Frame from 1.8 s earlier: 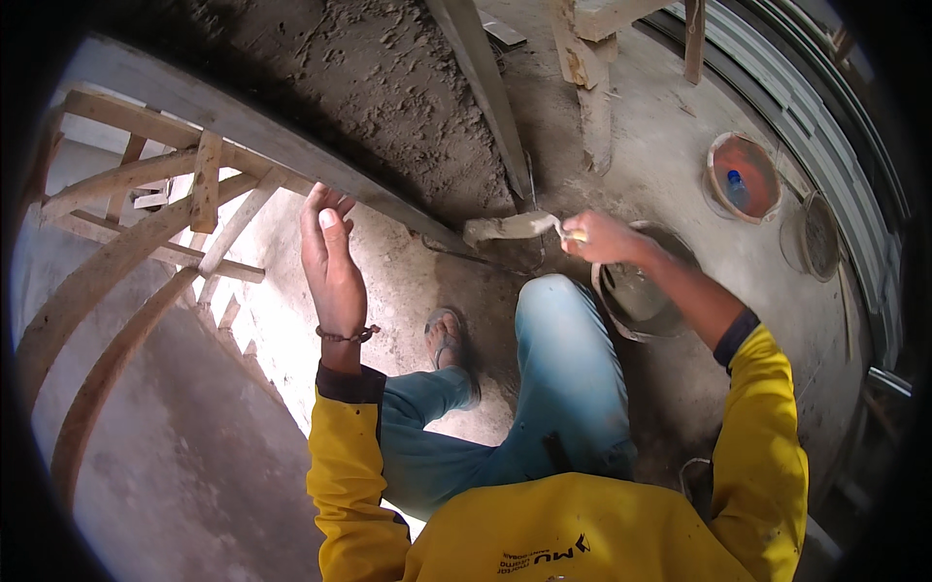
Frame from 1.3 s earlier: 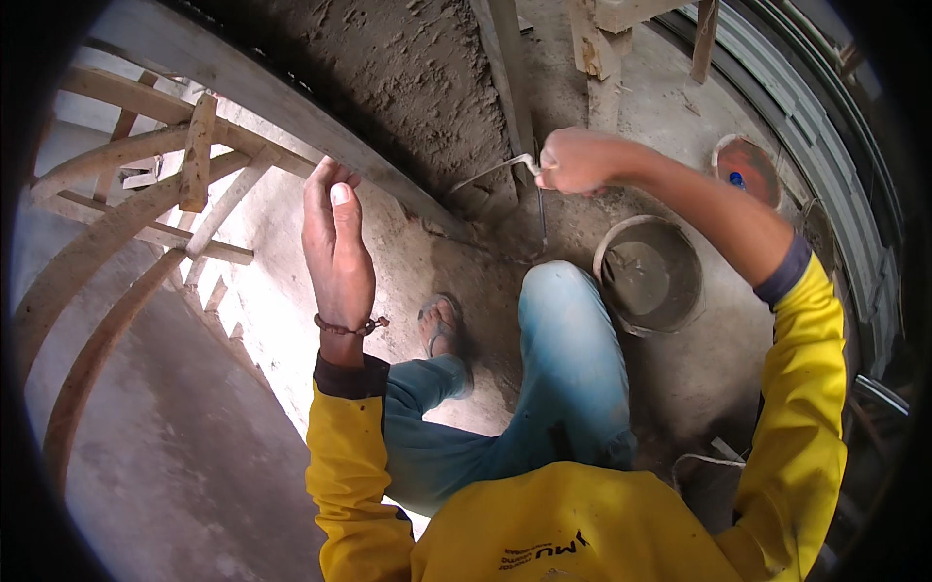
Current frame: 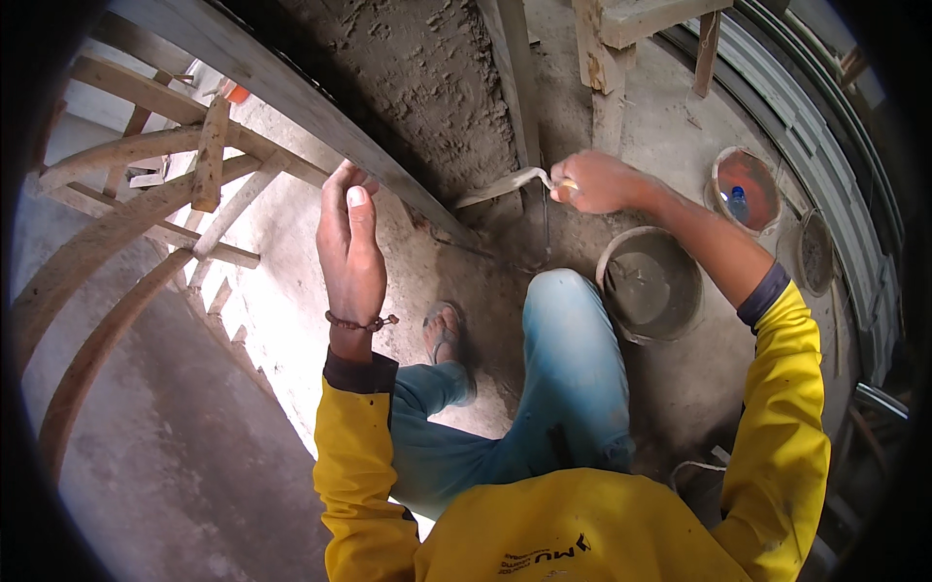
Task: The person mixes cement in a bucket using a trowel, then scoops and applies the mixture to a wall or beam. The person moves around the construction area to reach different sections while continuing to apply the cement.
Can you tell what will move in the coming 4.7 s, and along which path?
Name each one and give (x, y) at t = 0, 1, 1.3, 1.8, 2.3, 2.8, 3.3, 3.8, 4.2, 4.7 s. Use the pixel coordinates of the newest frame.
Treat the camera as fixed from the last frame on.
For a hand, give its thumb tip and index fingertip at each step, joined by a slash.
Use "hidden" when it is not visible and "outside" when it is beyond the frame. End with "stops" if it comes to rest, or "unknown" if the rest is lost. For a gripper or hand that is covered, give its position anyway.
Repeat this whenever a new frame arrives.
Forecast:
pointed trowel with wooden handle: (504, 185) (476, 207) (497, 212) (665, 270) (637, 282) (635, 292) (572, 252) (447, 264) (475, 279) (469, 252)
left hand: (357, 189)/(355, 162) (350, 203)/(349, 173) (350, 199)/(348, 170) (339, 190)/(344, 165) (326, 194)/(337, 166) (326, 190)/(336, 164) (321, 188)/(343, 166) stops
right hand: (559, 197)/(565, 191) (508, 244)/(508, 238) (537, 247)/(539, 236) (690, 297)/(696, 282) (669, 297)/(668, 289) (652, 329)/(655, 320) (590, 316)/(587, 299) (444, 322)/(455, 301) (485, 313)/(497, 293) (493, 298)/(489, 281)

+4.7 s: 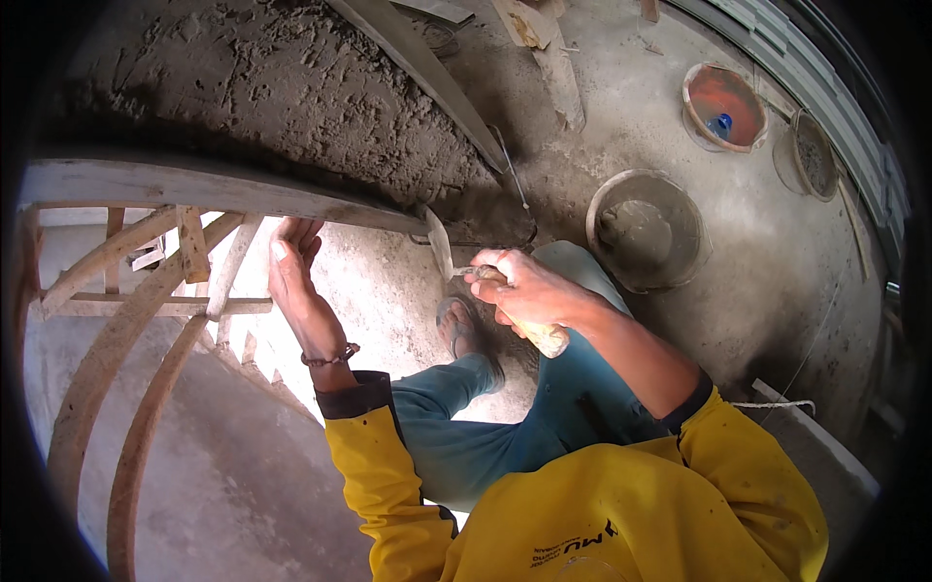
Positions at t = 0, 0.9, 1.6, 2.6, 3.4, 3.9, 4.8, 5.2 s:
pointed trowel with wooden handle: (441, 250) (461, 241) (615, 238) (437, 230) (443, 244) (455, 262) (468, 219) (471, 214)
right hand: (474, 291)/(471, 272) (494, 307)/(486, 288) (645, 247)/(657, 255) (475, 296)/(477, 269) (489, 297)/(489, 270) (481, 305)/(482, 299) (510, 240)/(504, 263) (509, 232)/(519, 222)

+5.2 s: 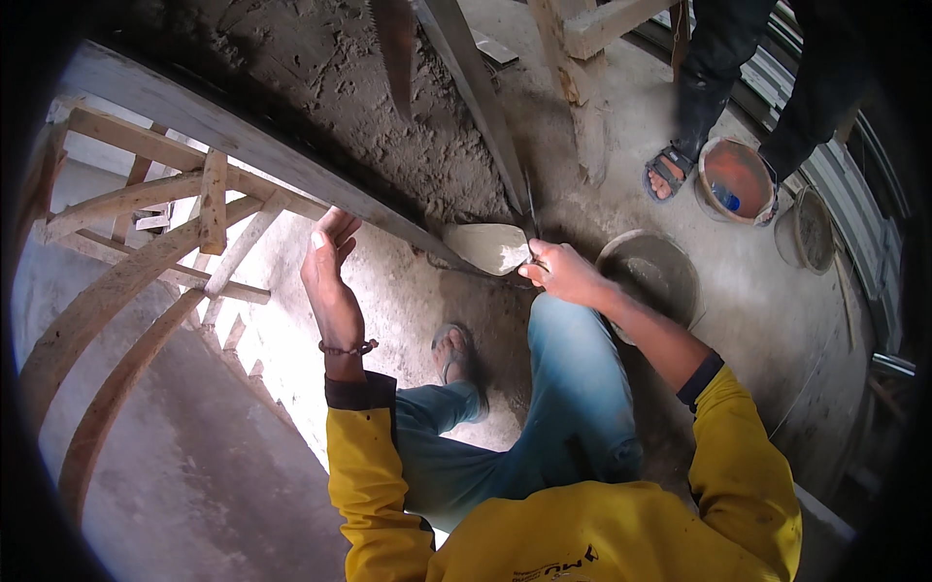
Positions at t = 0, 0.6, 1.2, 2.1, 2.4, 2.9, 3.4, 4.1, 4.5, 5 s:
pointed trowel with wooden handle: (491, 247) (486, 183) (465, 257) (480, 225) (471, 207) (496, 267) (504, 247) (512, 229) (507, 212) (483, 221)
left hand: (310, 234)/(340, 206) (315, 236)/(342, 207) (312, 245)/(330, 216) (300, 255)/(325, 215) (301, 255)/(322, 218) (306, 254)/(325, 216) (305, 254)/(326, 218) (297, 271)/(322, 228) (296, 271)/(320, 228) (299, 278)/(321, 233)
right hand: (523, 270)/(533, 262) (515, 201)/(510, 231) (483, 273)/(483, 289) (500, 246)/(495, 268) (483, 224)/(488, 256) (509, 274)/(513, 281) (533, 260)/(544, 251) (541, 223)/(547, 220) (543, 209)/(551, 211) (491, 244)/(491, 279)

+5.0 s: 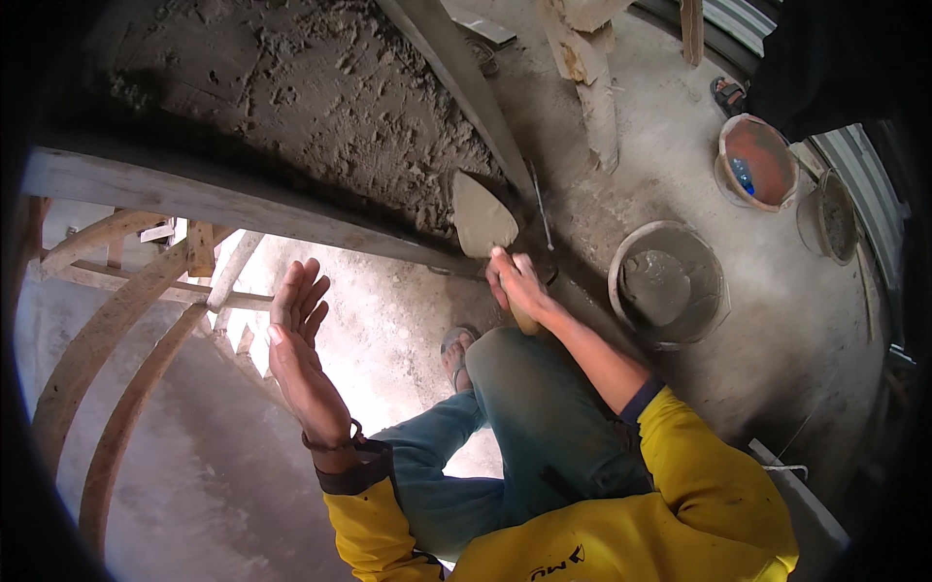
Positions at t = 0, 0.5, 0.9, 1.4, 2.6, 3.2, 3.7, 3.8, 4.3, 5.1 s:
pointed trowel with wooden handle: (485, 221) (531, 253) (508, 256) (550, 252) (467, 229) (713, 256) (700, 239) (697, 274) (595, 346) (447, 364)
gray bucket of wet cement: (668, 284) (668, 284) (668, 284) (668, 284) (668, 284) (668, 284) (663, 294) (647, 307) (543, 400) (430, 382)
left hand: (269, 327)/(295, 264) (263, 346)/(287, 280) (266, 331)/(292, 268) (321, 327)/(343, 294) (375, 357)/(388, 356) (557, 284)/(562, 290) (609, 313)/(627, 326) (602, 329)/(618, 337) (501, 384)/(523, 387) (371, 382)/(399, 372)
right hand: (494, 247)/(496, 284) (568, 281)/(580, 271) (541, 284)/(553, 270) (580, 293)/(587, 278) (420, 285)/(456, 251) (715, 322)/(723, 311) (718, 300)/(725, 295) (719, 306)/(725, 297) (643, 334)/(632, 326) (491, 368)/(485, 355)

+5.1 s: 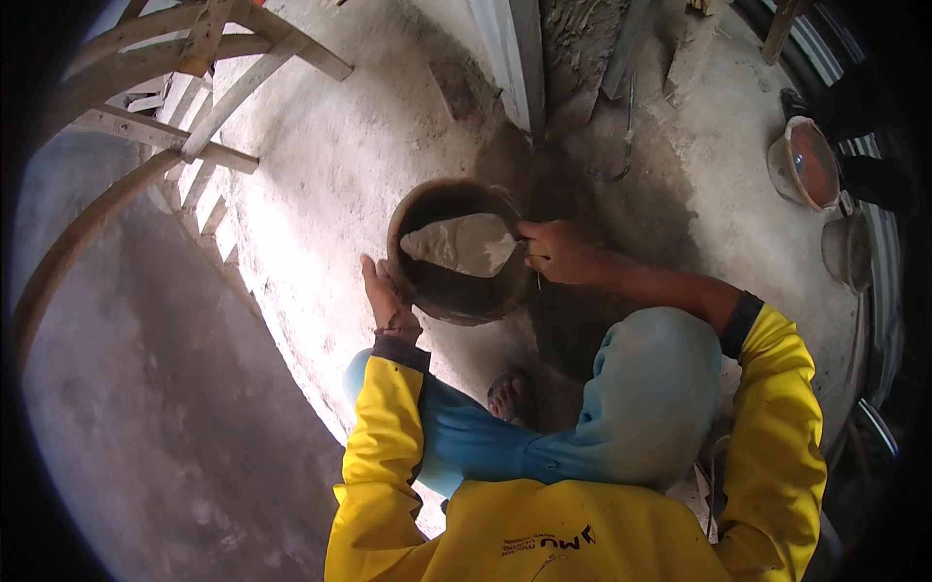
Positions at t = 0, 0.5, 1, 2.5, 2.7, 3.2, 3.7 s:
pointed trowel with wooden handle: (470, 244) (622, 154) (572, 81) (617, 200) (598, 238) (494, 267) (493, 222)
gray bucket of wet cement: (459, 253) (422, 260) (415, 268) (415, 257) (456, 267) (485, 260) (475, 256)
left hand: (360, 256)/(399, 250) (354, 272)/(367, 271) (350, 277)/(361, 279) (407, 310)/(406, 306) (422, 306)/(416, 299) (463, 294)/(457, 290) (453, 287)/(447, 289)
right hand: (527, 259)/(520, 243) (637, 242)/(640, 218) (565, 156)/(581, 137) (643, 272)/(651, 246) (676, 217)/(670, 186) (543, 277)/(546, 265) (553, 236)/(550, 218)

